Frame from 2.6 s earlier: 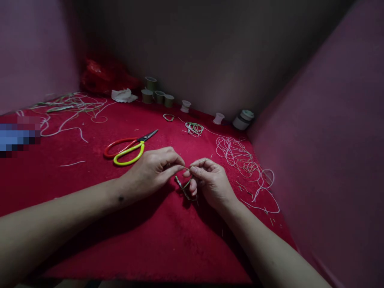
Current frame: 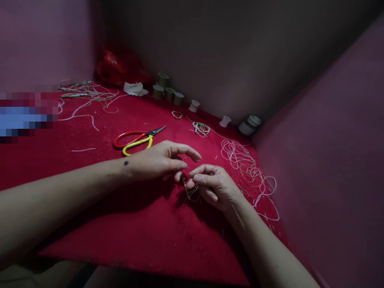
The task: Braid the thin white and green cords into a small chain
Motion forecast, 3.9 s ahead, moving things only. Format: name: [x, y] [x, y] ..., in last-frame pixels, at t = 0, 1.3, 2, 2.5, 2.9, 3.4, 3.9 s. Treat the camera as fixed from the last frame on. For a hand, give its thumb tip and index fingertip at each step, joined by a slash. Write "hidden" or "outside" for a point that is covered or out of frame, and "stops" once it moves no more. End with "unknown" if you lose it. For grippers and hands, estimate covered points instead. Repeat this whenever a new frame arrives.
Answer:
thin white and green braided cord: [190, 188] [195, 182] [187, 183] [188, 180] [191, 175] [194, 170] [192, 170]
left hand: [190, 169]/[199, 162] [189, 183]/[188, 186] [190, 170]/[190, 173] [190, 173]/[187, 176] [190, 168]/[191, 172] [192, 163]/[198, 161] [189, 171]/[195, 166]
right hand: [193, 177]/[192, 176] [200, 173]/[201, 173] [191, 177]/[193, 180] [194, 175]/[195, 177] [194, 169]/[194, 173] [195, 164]/[194, 171] [192, 166]/[190, 172]

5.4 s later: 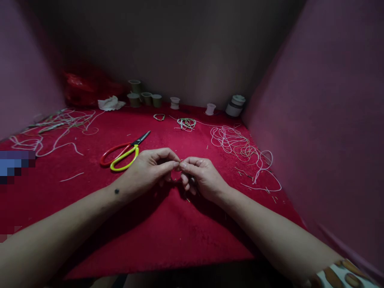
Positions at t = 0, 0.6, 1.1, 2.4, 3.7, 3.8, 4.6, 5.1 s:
left hand: [181, 164]/[179, 168] [178, 159]/[175, 160] [182, 164]/[182, 165] [182, 164]/[180, 164] [172, 150]/[166, 158] [178, 159]/[174, 169] [182, 163]/[177, 172] [178, 165]/[173, 173]
right hand: [178, 163]/[181, 172] [188, 153]/[186, 157] [178, 162]/[179, 170] [177, 164]/[179, 168] [183, 156]/[187, 163] [184, 155]/[187, 161] [181, 160]/[183, 165] [181, 160]/[182, 167]

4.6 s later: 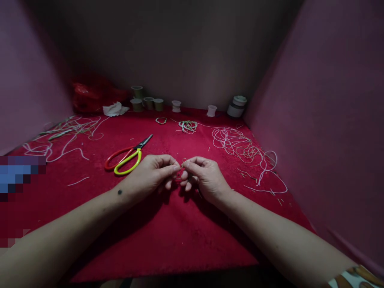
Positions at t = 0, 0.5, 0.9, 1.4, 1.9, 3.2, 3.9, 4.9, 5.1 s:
left hand: [183, 166]/[179, 175] [179, 168]/[174, 176] [169, 147]/[166, 159] [182, 162]/[175, 170] [181, 162]/[175, 171] [183, 172]/[182, 175] [181, 172]/[180, 176] [180, 169]/[181, 172] [181, 170]/[182, 173]
right hand: [182, 163]/[184, 168] [182, 163]/[183, 170] [183, 160]/[186, 167] [180, 163]/[182, 170] [178, 166]/[179, 173] [179, 170]/[182, 178] [180, 176]/[182, 181] [177, 180]/[179, 184] [179, 181]/[180, 186]

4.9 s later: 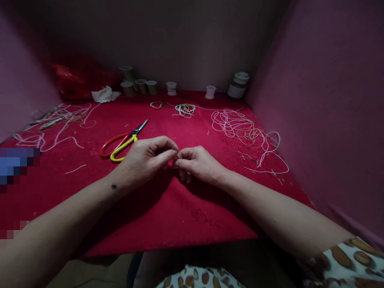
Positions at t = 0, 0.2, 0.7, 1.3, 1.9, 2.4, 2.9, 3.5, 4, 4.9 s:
left hand: [176, 153]/[178, 156] [177, 153]/[178, 156] [177, 157]/[174, 159] [177, 153]/[171, 159] [178, 154]/[173, 152] [178, 155]/[171, 149] [178, 154]/[172, 149] [179, 154]/[172, 148] [181, 156]/[181, 154] [179, 154]/[176, 156]
right hand: [175, 165]/[176, 168] [176, 166]/[177, 169] [176, 161]/[178, 167] [177, 158]/[178, 162] [179, 159]/[179, 161] [173, 154]/[178, 160] [176, 152]/[179, 157] [175, 152]/[179, 158] [179, 168]/[176, 168] [180, 154]/[182, 158]

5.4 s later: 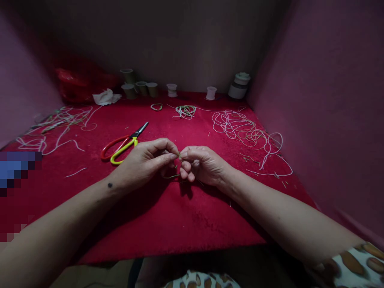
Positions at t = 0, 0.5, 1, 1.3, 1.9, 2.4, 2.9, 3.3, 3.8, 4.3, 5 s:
thin white and green braided cord: [178, 163] [178, 163] [178, 162] [178, 161] [181, 159] [178, 159] [179, 160] [180, 159] [181, 156] stops
left hand: [178, 156]/[178, 159] [178, 156]/[178, 159] [178, 157]/[179, 159] [175, 157]/[178, 159] [178, 158]/[181, 159] [174, 154]/[179, 156] [173, 159]/[180, 159] [174, 163]/[182, 164] [176, 162]/[182, 163] [176, 161]/[181, 165] [173, 165]/[180, 165]
right hand: [181, 157]/[183, 160] [181, 157]/[184, 161] [180, 160]/[182, 162] [178, 159]/[182, 161] [178, 160]/[180, 159] [177, 155]/[181, 158] [178, 154]/[183, 157] [178, 153]/[183, 157] stops

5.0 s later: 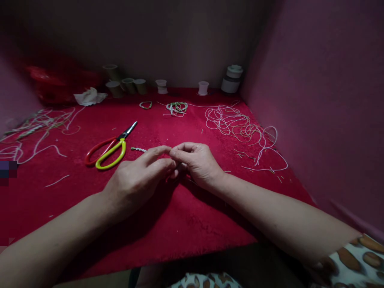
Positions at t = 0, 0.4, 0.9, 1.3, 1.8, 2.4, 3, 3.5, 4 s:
thin white and green braided cord: [170, 156] [168, 154] [164, 158] [165, 157] [164, 158] [164, 163] [166, 163] stops
left hand: [163, 168]/[171, 167] [163, 159]/[166, 165] [163, 151]/[159, 152] [163, 153]/[158, 154] [166, 156]/[161, 157] [167, 158]/[161, 151] [167, 161]/[168, 157] [168, 161]/[169, 164] [164, 157]/[167, 162]
right hand: [168, 151]/[172, 158] [167, 148]/[170, 154] [166, 151]/[168, 158] [166, 150]/[169, 157] [164, 152]/[168, 159] [164, 155]/[167, 163] [166, 161]/[169, 167] [169, 164]/[171, 168] [170, 164]/[170, 169]

